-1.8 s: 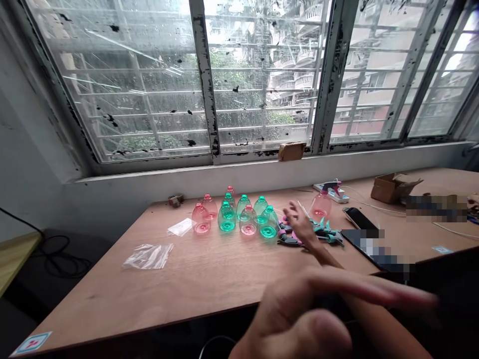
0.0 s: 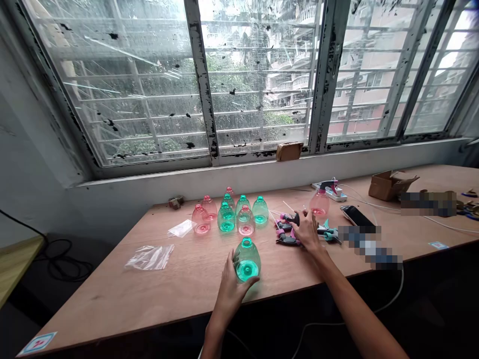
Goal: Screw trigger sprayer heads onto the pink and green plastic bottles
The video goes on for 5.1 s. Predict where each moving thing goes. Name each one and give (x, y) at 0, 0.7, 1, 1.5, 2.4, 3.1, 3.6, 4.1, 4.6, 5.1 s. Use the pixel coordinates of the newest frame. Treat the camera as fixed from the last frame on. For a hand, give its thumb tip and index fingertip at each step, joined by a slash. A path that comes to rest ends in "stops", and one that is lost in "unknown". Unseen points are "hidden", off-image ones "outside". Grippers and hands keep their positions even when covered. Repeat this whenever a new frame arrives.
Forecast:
green plastic bottle: (247, 260) (240, 247) (236, 254) (227, 252) (244, 260) stops
teal and gray trigger sprayer head: (305, 226) (290, 249) (290, 258) (293, 258) (280, 259) stops
left hand: (256, 276)/(235, 247) (243, 254)/(229, 246) (232, 253)/(225, 248) (212, 251)/(218, 247) (234, 256)/(236, 249) (234, 257)/(238, 249) (232, 255)/(238, 255) unknown
right hand: (293, 221)/(296, 212) (294, 234)/(289, 229) (288, 241)/(284, 242) (286, 242)/(284, 241) (270, 259)/(269, 253) (270, 262)/(269, 255) stops

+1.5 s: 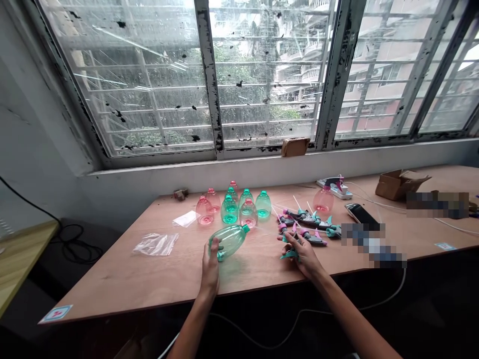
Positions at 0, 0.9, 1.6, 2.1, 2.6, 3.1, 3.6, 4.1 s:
green plastic bottle: (228, 241) (245, 250) stops
teal and gray trigger sprayer head: (293, 250) (281, 251) stops
left hand: (214, 240)/(220, 237) (235, 246)/(238, 240) (235, 247)/(239, 240) (233, 244)/(239, 245) unknown
right hand: (287, 234)/(285, 234) (271, 250)/(269, 245) (270, 253)/(270, 246) (268, 255)/(268, 247) (269, 255)/(269, 249) stops

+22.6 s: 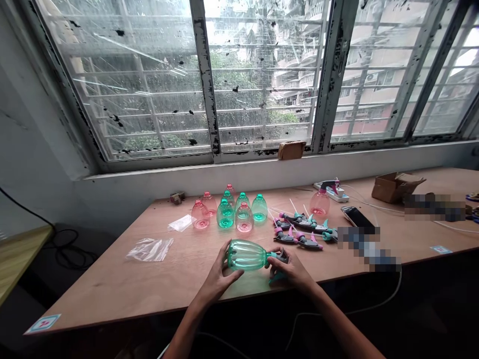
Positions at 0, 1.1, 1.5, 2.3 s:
green plastic bottle: (247, 255) (246, 256) (248, 255) (241, 263)
teal and gray trigger sprayer head: (279, 258) (279, 259) (279, 260) (275, 276)
left hand: (243, 269)/(233, 239) (239, 263)/(233, 240) (243, 267)/(232, 238) (232, 258)/(236, 248)
right hand: (268, 259)/(269, 257) (269, 260)/(268, 258) (268, 259)/(268, 256) (263, 278)/(265, 269)

